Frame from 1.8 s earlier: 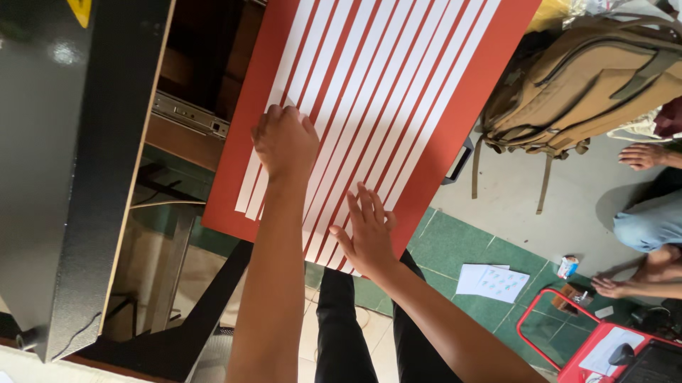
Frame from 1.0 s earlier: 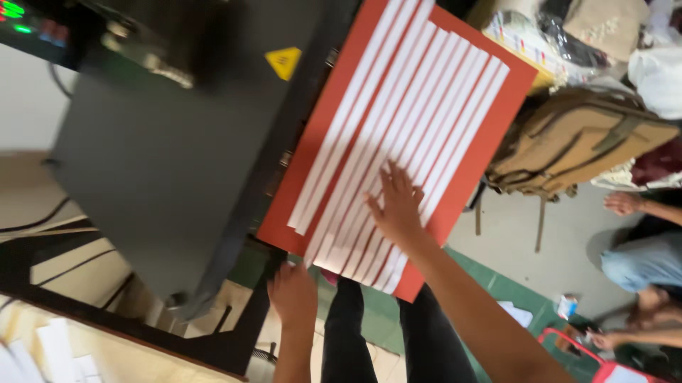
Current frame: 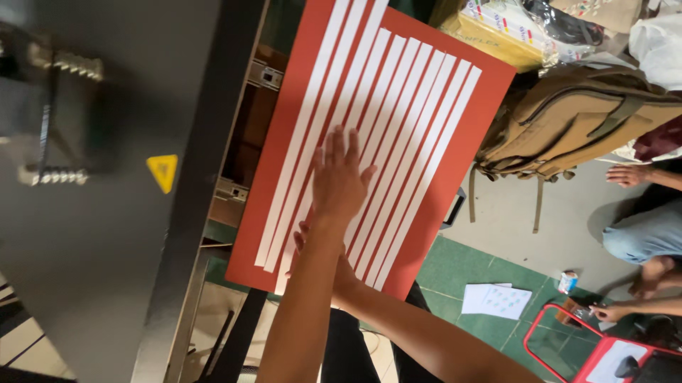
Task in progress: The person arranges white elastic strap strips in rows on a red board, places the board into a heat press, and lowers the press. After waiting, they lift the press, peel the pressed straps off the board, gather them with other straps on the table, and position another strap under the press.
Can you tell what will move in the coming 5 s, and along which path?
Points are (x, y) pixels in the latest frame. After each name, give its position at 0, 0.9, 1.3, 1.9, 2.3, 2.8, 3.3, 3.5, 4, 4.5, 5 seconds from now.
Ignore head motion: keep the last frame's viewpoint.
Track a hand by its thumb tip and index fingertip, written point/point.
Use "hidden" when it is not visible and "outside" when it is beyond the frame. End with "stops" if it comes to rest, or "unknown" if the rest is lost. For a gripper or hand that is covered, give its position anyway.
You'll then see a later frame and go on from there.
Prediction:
white elastic strap: (315, 130) (315, 130) (315, 130) (347, 118) (344, 125) (345, 126) (348, 130) (351, 123) (353, 122) (342, 139) (342, 139)
white elastic strap: (335, 128) (359, 138) stops
left hand: (372, 165)/(351, 131) (346, 182)/(331, 160) (328, 172)/(309, 148) (297, 251)/(283, 232) (298, 261)/(291, 253) (390, 161)/(368, 125) (386, 172)/(360, 138) (390, 171)/(361, 137) (394, 170)/(363, 134) (330, 193)/(309, 175) (310, 258)/(305, 257)
right hand: (292, 277)/(299, 234) (376, 180)/(373, 163) (380, 108)/(375, 89) (371, 90)/(373, 58) (329, 158)/(340, 124) (307, 242)/(313, 204) (307, 264)/(311, 225) (312, 268)/(313, 228) (311, 265)/(314, 226) (322, 245)/(323, 207) (336, 180)/(342, 152)

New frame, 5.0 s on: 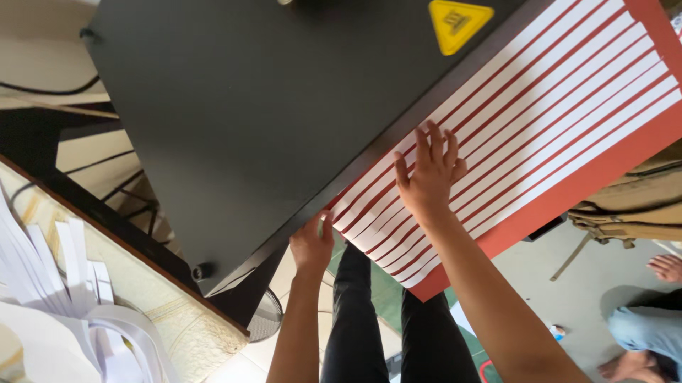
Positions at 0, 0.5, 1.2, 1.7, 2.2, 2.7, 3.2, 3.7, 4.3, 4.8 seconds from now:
white elastic strap: (453, 101) (453, 101) (453, 101) (453, 101) (453, 101) (453, 101) (434, 103) (426, 102) (407, 118) (434, 80)
left hand: (330, 216)/(325, 212) (348, 235)/(340, 228) (351, 244)/(343, 238) (353, 245)/(350, 242) (354, 247)/(351, 248) (358, 241)/(350, 239) (334, 192)/(331, 191) (320, 220)/(308, 200) (329, 208)/(325, 192) (340, 198)/(340, 167)
right hand: (396, 155)/(417, 130) (400, 151)/(421, 128) (409, 157)/(433, 127) (430, 169)/(462, 142) (435, 175)/(464, 151) (458, 167)/(488, 145) (445, 153)/(472, 131) (437, 86)/(475, 47) (399, 128)/(416, 106) (353, 166)/(367, 136)

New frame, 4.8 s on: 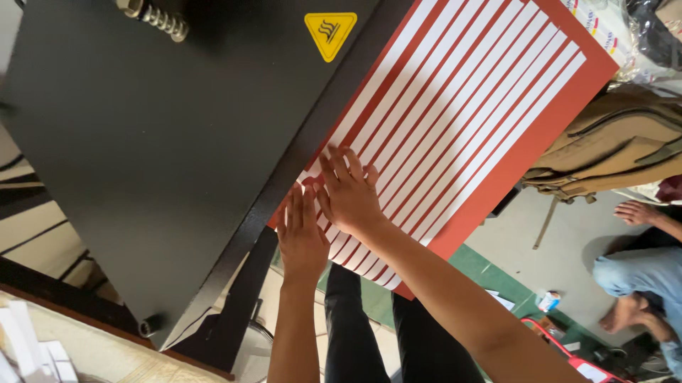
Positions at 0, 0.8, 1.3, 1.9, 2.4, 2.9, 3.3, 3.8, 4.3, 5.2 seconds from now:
red board: (437, 133) (437, 133) (437, 133) (437, 133) (437, 133) (416, 122) (397, 110) (371, 97) (363, 90) (375, 98)
white elastic strap: (368, 90) (359, 110) (362, 125) (359, 131) (374, 89) (374, 89) (374, 89) hidden hidden hidden
left hand: (313, 219)/(305, 189) (295, 205)/(293, 201) (290, 220)/(287, 216) (284, 229)/(277, 226) (332, 274)/(327, 269) (401, 314)/(401, 307) (405, 300)/(403, 289) (408, 292)/(403, 278) (416, 281)/(411, 267) unknown
right hand: (318, 185)/(325, 153) (361, 112)/(378, 74) (365, 117)/(385, 80) (365, 118)/(385, 80) (537, 169)/(557, 165) (497, 176)/(485, 178) (452, 152)/(437, 149) (410, 131)/(405, 124) (395, 123)/(390, 112) outside

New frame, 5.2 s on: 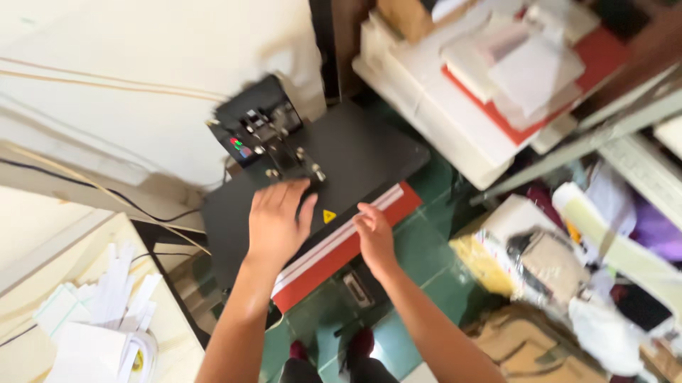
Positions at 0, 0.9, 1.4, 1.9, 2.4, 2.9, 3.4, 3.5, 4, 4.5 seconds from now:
black heat press lid with handle: (309, 186) (313, 205) (316, 221) (317, 223) (322, 216) (325, 204) stops
white paper sheet: (87, 354) (87, 354) (87, 354) (87, 354) (87, 354) (87, 354) (87, 354) (90, 354) (77, 374) outside
left hand: (312, 196)/(306, 183) (370, 224)/(361, 231) (370, 261)/(367, 270) (370, 275)/(364, 285) (377, 255)/(371, 266) (339, 297)/(334, 276) outside (146, 373)/(148, 367) outside/(172, 371) outside
right hand: (357, 219)/(359, 205) (373, 226)/(363, 220) (373, 258)/(361, 263) (365, 258)/(354, 265) (379, 248)/(367, 252) (388, 298)/(392, 280) (308, 345)/(309, 335) (290, 367)/(291, 355) outside/(320, 378) outside

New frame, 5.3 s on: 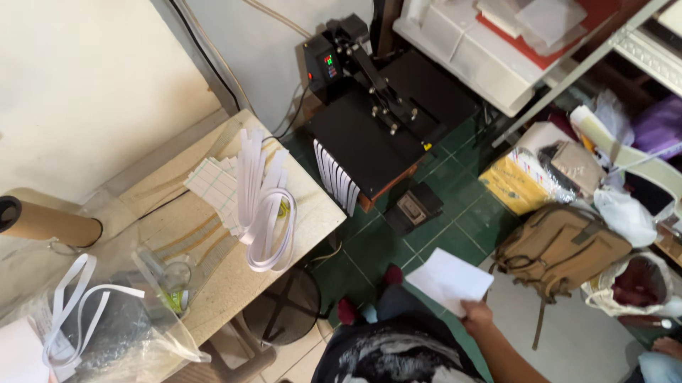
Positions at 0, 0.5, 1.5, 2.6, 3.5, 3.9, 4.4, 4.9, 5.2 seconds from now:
white paper sheet: (450, 281) (406, 268) (308, 258) (178, 229) stops
bundle of white straps: (263, 207) (263, 207) (263, 207) (260, 211) (225, 165) (210, 176) (212, 171) (218, 178) (177, 200)
left hand: (300, 366)/(293, 372) (358, 269)/(357, 278) (299, 291)/(297, 286) (304, 224)/(290, 222) (225, 195)/(230, 187) (205, 194)/(199, 190) (217, 175)/(193, 158) (191, 159)/(176, 152) (75, 229)/(59, 233)
right hand: (460, 290)/(460, 287) (426, 281)/(420, 272) (428, 241)/(419, 236) (396, 223)/(390, 225) (272, 193)/(253, 160) (236, 172)/(221, 165) (217, 171)/(204, 158) (235, 190)/(229, 180) (251, 185)/(241, 181)

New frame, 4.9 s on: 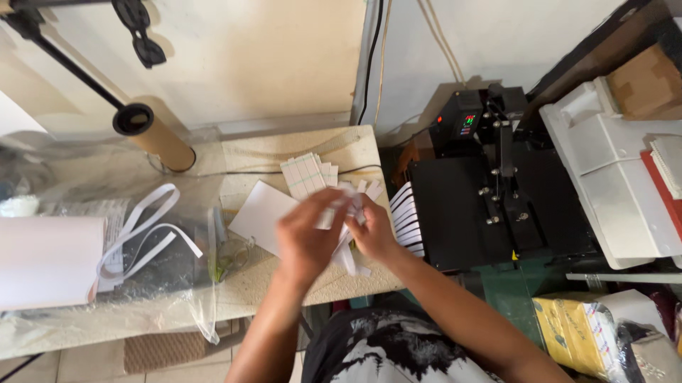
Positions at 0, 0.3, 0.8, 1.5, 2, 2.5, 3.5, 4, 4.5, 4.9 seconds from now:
bundle of white straps: (350, 218) (297, 207) (323, 199) (320, 200) (322, 193) (327, 191) (335, 184) (336, 190) stops
left hand: (349, 202)/(342, 190) (212, 205)/(198, 202) (308, 270)/(307, 268) (333, 275)/(328, 288) (333, 274)/(323, 263) (336, 283)/(332, 278) (333, 279)/(338, 276) (354, 287)/(352, 264) (394, 345)/(390, 324) (394, 355)/(388, 337)
right hand: (342, 217)/(342, 204) (352, 212)/(345, 203) (341, 158)/(340, 150) (341, 257)/(335, 234) (351, 277)/(343, 258) (351, 273)/(348, 272) (389, 295)/(383, 275) (451, 329)/(438, 311) (451, 324)/(448, 316) (447, 341)/(445, 326)

